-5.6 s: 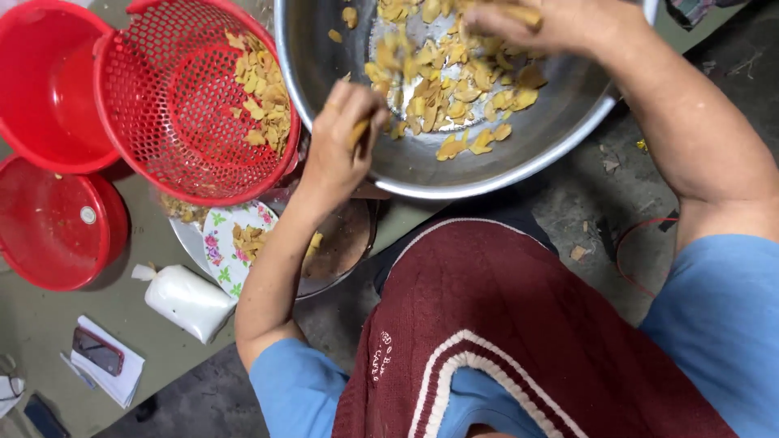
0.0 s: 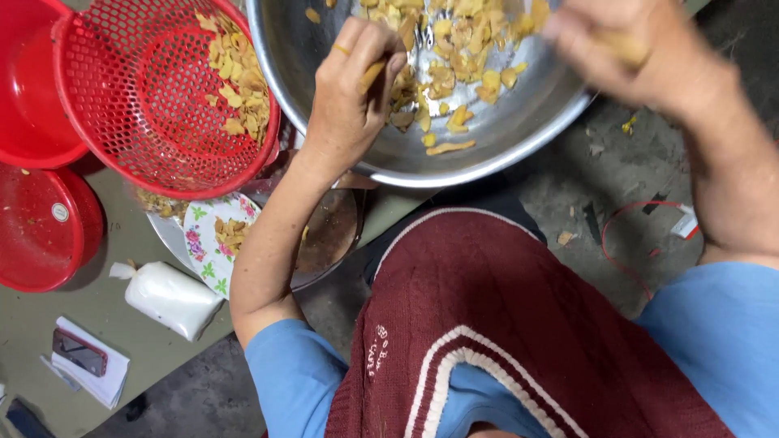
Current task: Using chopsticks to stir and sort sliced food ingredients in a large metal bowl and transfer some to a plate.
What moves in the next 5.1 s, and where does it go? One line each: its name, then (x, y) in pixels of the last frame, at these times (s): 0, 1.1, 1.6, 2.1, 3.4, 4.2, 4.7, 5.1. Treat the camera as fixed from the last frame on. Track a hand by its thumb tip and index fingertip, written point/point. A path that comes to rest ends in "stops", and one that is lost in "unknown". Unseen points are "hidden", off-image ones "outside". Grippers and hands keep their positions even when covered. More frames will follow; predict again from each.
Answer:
wooden chopstick: (375, 71) (359, 101) (331, 45) (345, 167) (305, 100) (368, 151) (353, 84) (361, 140)
wooden chopstick: (596, 36) (538, 22) (507, 140) (491, 10) (505, 50) (572, 1) (493, 127) (529, 31)
batch of yellow ginger slices: (450, 58) (425, 59) (422, 67) (419, 73) (413, 73) (425, 68) (425, 61) (422, 70)
left hand: (399, 52)/(397, 57) (374, 90)/(380, 102) (340, 45)/(339, 53) (370, 158)/(367, 161) (315, 93)/(318, 90) (389, 128)/(393, 134) (369, 56)/(368, 68) (340, 147)/(373, 143)
right hand: (533, 58)/(570, 72) (515, 41)/(510, 36) (481, 155)/(463, 145) (454, 22)/(467, 22) (470, 60)/(463, 51) (542, 5)/(554, 13) (473, 142)/(457, 135) (502, 34)/(520, 41)

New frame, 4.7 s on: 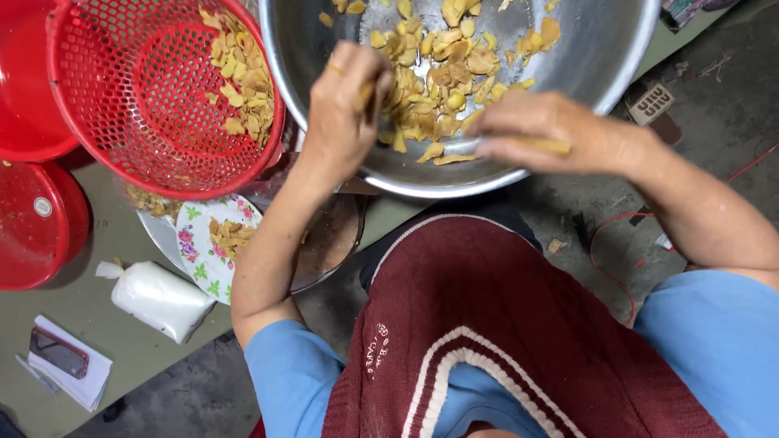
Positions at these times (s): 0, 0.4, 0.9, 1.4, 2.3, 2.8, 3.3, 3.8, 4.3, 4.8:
wooden chopstick: (368, 92) (373, 149) (407, 171) (348, 95) (381, 125) (339, 128) (334, 110) (366, 176) (388, 168) (345, 65)
wooden chopstick: (505, 141) (542, 46) (570, 52) (544, 124) (528, 164) (552, 53) (578, 82) (566, 140) (570, 114) (541, 37)
batch of yellow ginger slices: (441, 73) (435, 80) (439, 76) (440, 77) (444, 79) (433, 83) (446, 83) (450, 85) (445, 78) (447, 75)
left hand: (386, 66)/(383, 77) (351, 155)/(386, 152) (411, 174)/(420, 177) (358, 73)/(359, 73) (401, 122)/(398, 122) (362, 109)/(359, 115) (349, 107)/(348, 110) (373, 177)/(374, 179) (395, 172)/(390, 173) (363, 61)/(363, 69)
right hand: (484, 154)/(468, 147) (515, 48)/(531, 56) (538, 52)/(549, 60) (516, 142)/(520, 145) (527, 177)/(508, 165) (513, 78)/(513, 73) (551, 84)/(550, 81) (543, 144)/(546, 145) (534, 116)/(540, 116) (500, 49)/(502, 48)

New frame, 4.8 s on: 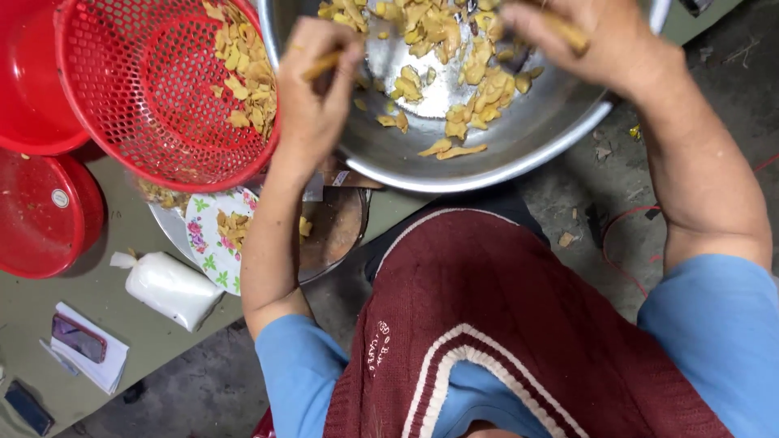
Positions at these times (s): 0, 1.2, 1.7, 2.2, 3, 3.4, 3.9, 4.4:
wooden chopstick: (341, 55) (339, 94) (357, 93) (334, 42) (370, 71) (348, 84) (364, 124) (365, 103)
wooden chopstick: (548, 21) (570, 83) (547, 94) outside (540, 49) (592, 59) (554, 129) (522, 73)
left hand: (359, 50)/(360, 58) (348, 83)/(356, 92) (368, 83)/(373, 93) (355, 28)/(360, 36) (384, 54)/(382, 65) (371, 67)/(370, 71) (384, 121)/(371, 129) (375, 92)/(367, 107)
right hand: (504, 34)/(507, 33) (538, 93)/(523, 82) (526, 106)/(524, 95) (499, 8)/outside (513, 57)/(520, 52) (547, 58)/(547, 62) (539, 131)/(533, 132) (492, 75)/(494, 69)

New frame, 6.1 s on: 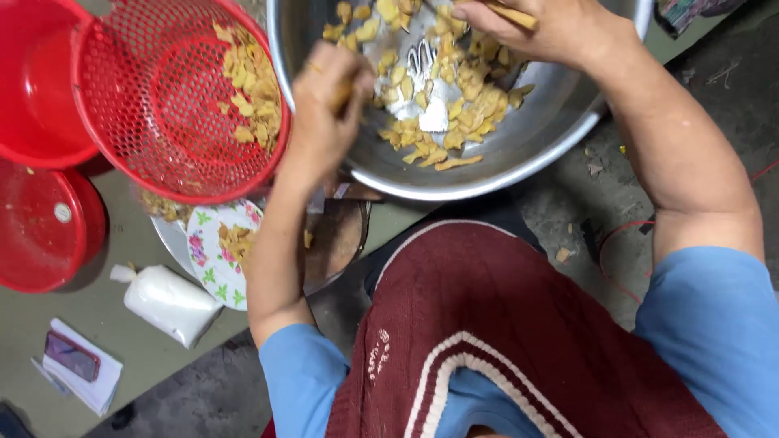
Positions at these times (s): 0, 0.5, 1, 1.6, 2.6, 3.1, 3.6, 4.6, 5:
wooden chopstick: (347, 88) (335, 49) (392, 83) (404, 175) (365, 191) (304, 119) (310, 167) (401, 198) (344, 153)
wooden chopstick: hidden (542, 134) (561, 60) (582, 103) (559, 19) (517, 126) (519, 126) (580, 43) (536, 146)
batch of yellow ginger slices: (444, 85) (439, 81) (457, 78) (451, 74) (415, 98) (409, 103) (404, 106) (416, 96) (412, 109)
left hand: (365, 70)/(366, 82) (345, 43)/(347, 54) (369, 78)/(405, 71) (406, 164)/(415, 166) (384, 176)/(385, 179) (314, 117)/(317, 122) (326, 163)/(321, 167) (411, 180)/(405, 193) (357, 138)/(356, 142)

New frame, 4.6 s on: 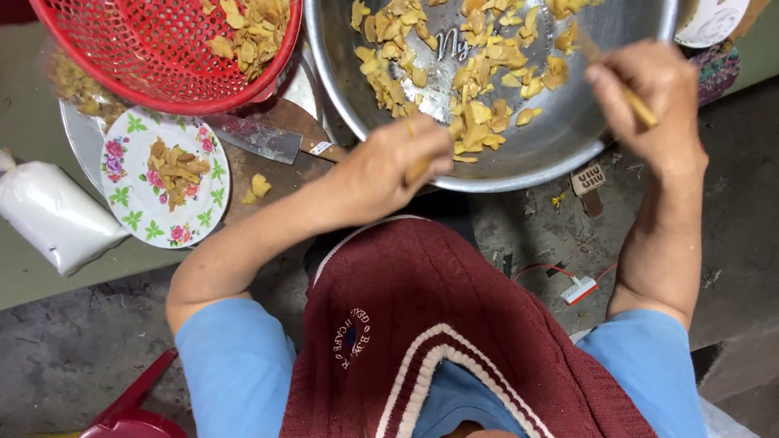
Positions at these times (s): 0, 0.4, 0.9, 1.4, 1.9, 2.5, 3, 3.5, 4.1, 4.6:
wooden chopstick: (426, 164) (392, 94) (349, 53) (401, 127) (445, 151) (461, 15) (388, 77) (406, 139) (389, 145) (378, 51)
wooden chopstick: (615, 83) (552, 159) (564, 127) (593, 71) (660, 90) (625, 119) (556, 156) (589, 43) (590, 80) (519, 152)
batch of yellow ginger slices: (465, 71) (466, 79) (461, 72) (471, 77) (479, 75) (490, 84) (487, 75) (474, 70) stops
left hand: (444, 149)/(432, 160) (414, 83)/(406, 88) (370, 38)/(366, 43) (389, 113)/(405, 120) (456, 153)/(449, 160) (465, 17)/(472, 12) (380, 65)/(402, 65) (405, 123)/(420, 135) (410, 143)/(401, 142) (390, 59)/(381, 67)
right hand: (585, 76)/(587, 78) (558, 160)/(548, 158) (531, 122)/(523, 115) (562, 59)/(566, 50) (623, 80)/(619, 91) (591, 114)/(591, 117) (533, 158)/(527, 152) (544, 42)/(545, 35) (547, 67)/(541, 63) (525, 164)/(509, 150)

